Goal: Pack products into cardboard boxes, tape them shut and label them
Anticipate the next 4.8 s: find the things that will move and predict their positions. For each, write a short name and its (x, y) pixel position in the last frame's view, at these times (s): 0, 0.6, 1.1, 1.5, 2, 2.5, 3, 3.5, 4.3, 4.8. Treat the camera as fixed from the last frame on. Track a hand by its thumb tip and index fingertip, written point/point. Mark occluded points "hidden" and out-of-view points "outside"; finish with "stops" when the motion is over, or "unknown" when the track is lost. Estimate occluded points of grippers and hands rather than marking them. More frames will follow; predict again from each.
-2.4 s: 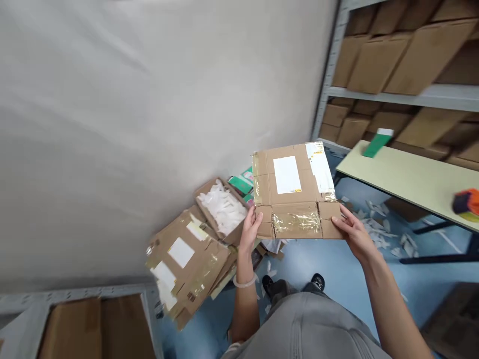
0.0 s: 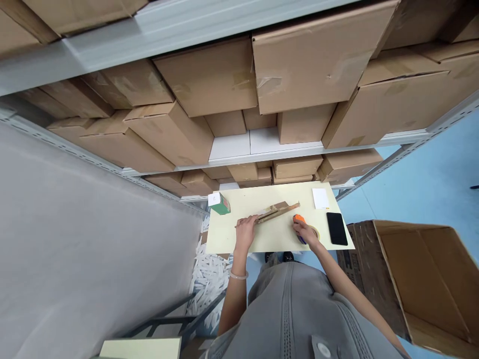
small brown cardboard box with white labels: (269, 212) (259, 214) (261, 218) (263, 217) (264, 219) (263, 220) (263, 223) (263, 223) (262, 224) (261, 227)
left hand: (252, 225)/(261, 216) (267, 234)/(265, 224) (266, 241)/(263, 225) (264, 236)/(264, 223) (256, 236)/(265, 221) (256, 230)/(262, 218) (258, 228)/(263, 218) (257, 228)/(262, 219) (258, 230)/(262, 220) (257, 232)/(260, 222)
right hand: (294, 226)/(292, 221) (285, 218)/(287, 214) (286, 222)/(287, 217) (290, 223)/(289, 215) (311, 224)/(315, 217) (331, 237)/(340, 229) (332, 237)/(342, 231) (331, 236)/(338, 228) (330, 230)/(346, 229) (329, 230)/(346, 225)

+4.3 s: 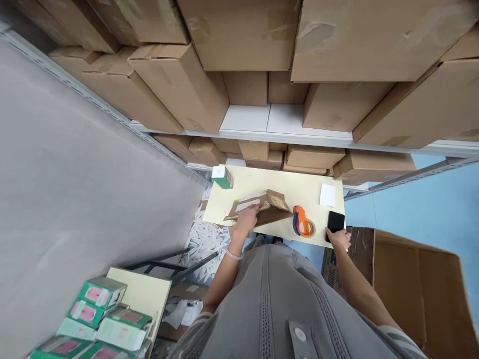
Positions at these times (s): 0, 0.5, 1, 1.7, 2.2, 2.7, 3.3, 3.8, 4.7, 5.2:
left hand: (256, 212)/(262, 204) (254, 214)/(259, 206) (253, 214)/(258, 205) (255, 205)/(258, 196) (253, 193)/(255, 190) (253, 195)/(253, 191) (256, 206)/(253, 194) (252, 203)/(249, 191) (251, 203)/(246, 192) (265, 214)/(260, 209)
right hand: (328, 229)/(344, 231) (326, 228)/(345, 228) (325, 228)/(345, 228) (299, 212)/(299, 213) (277, 212)/(282, 202) (284, 203)/(288, 200) (285, 208)/(288, 198) (288, 209)/(290, 198) (286, 210)/(287, 203) (289, 189)/(283, 185)

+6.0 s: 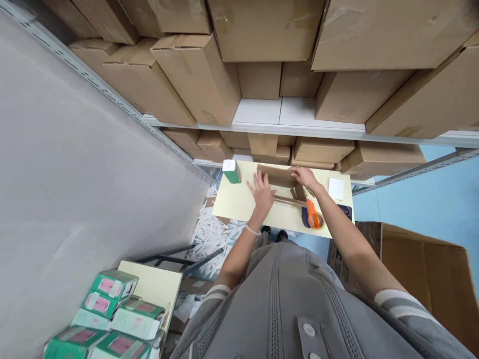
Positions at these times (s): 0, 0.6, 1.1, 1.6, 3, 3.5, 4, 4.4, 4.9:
left hand: (275, 191)/(267, 173) (278, 203)/(278, 172) (278, 202)/(277, 171) unknown
right hand: (294, 175)/(286, 171) (298, 174)/(294, 168) (345, 219)/(347, 211) (344, 219)/(348, 212) (317, 205)/(312, 206) (324, 192)/(317, 195) (309, 194)/(309, 185) (300, 199)/(301, 185) (295, 192)/(301, 181)

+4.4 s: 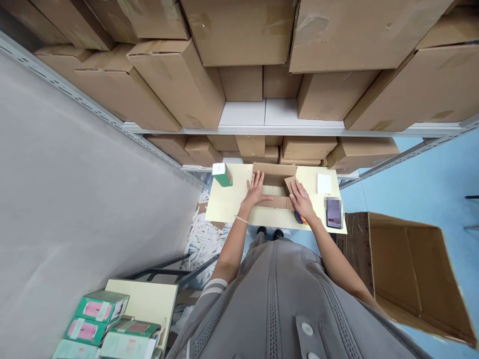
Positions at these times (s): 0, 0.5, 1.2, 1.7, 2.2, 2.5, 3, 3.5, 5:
orange and blue tape dispenser: (301, 217) (301, 217) (301, 208) (301, 212) (301, 212) (301, 212) (301, 212) (301, 212) (249, 165)
left hand: (275, 199)/(264, 173) (275, 199)/(263, 173) (273, 197)/(261, 174) (255, 192)/(251, 182) (260, 186)/(251, 176) (262, 186)/(253, 168) (271, 188)/(269, 173) (270, 196)/(270, 183) (270, 195)/(270, 182)
right hand: (290, 196)/(291, 183) (285, 190)/(291, 179) (302, 209)/(300, 191) (298, 197)/(295, 190) (295, 187)/(297, 184) (294, 189)/(296, 185) (292, 187)/(294, 184) (308, 197)/(308, 194) (240, 159)/(252, 157)

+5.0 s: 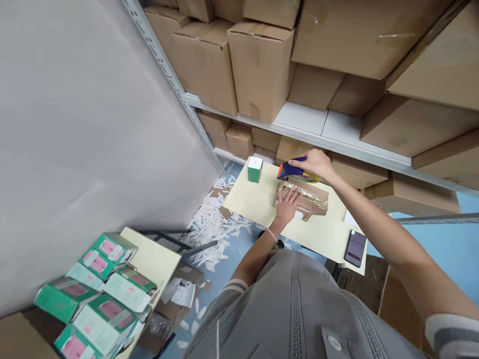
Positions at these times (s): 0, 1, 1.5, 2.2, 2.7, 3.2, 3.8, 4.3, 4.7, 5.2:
small brown cardboard box with white labels: (302, 198) (293, 195) (290, 197) (293, 194) (290, 197) (295, 198) (304, 201) (307, 202) stops
orange and blue tape dispenser: (297, 171) (282, 174) (277, 181) (289, 174) (282, 181) (289, 183) (305, 184) (313, 188) (312, 190) (328, 188)
left hand: (299, 206)/(304, 194) (283, 200)/(293, 191) (285, 200)/(293, 191) (284, 201)/(292, 191) (282, 201)/(288, 194) (287, 197)/(272, 181) (290, 202)/(285, 187) (296, 194)/(292, 176) (297, 199)/(292, 183) (299, 199)/(296, 183)
right hand: (288, 162)/(298, 164) (273, 168)/(281, 166) (269, 177)/(275, 174) (283, 168)/(288, 169) (275, 176)/(281, 176) (282, 178)/(290, 180) (309, 177)/(312, 180) (319, 180)/(317, 183) (316, 183)/(318, 185) (340, 182)/(340, 188)

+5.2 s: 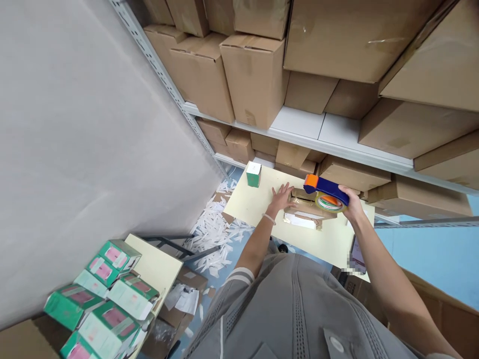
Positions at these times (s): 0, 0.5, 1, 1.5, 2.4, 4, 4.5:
small brown cardboard box with white labels: (309, 207) (316, 205) (316, 205) (316, 205) (316, 205) (320, 199) (329, 201)
orange and blue tape dispenser: (326, 192) (339, 207) (333, 215) (340, 205) (355, 185) hidden (355, 204)
left hand: (299, 204)/(296, 187) (314, 188)/(318, 194) (315, 200)/(312, 204) (274, 187)/(271, 191) (290, 190)/(288, 196) (301, 206)/(300, 198) (301, 206)/(300, 197)
right hand: (339, 186)/(339, 192) (354, 204)/(354, 211) (347, 213)/(347, 220) unknown

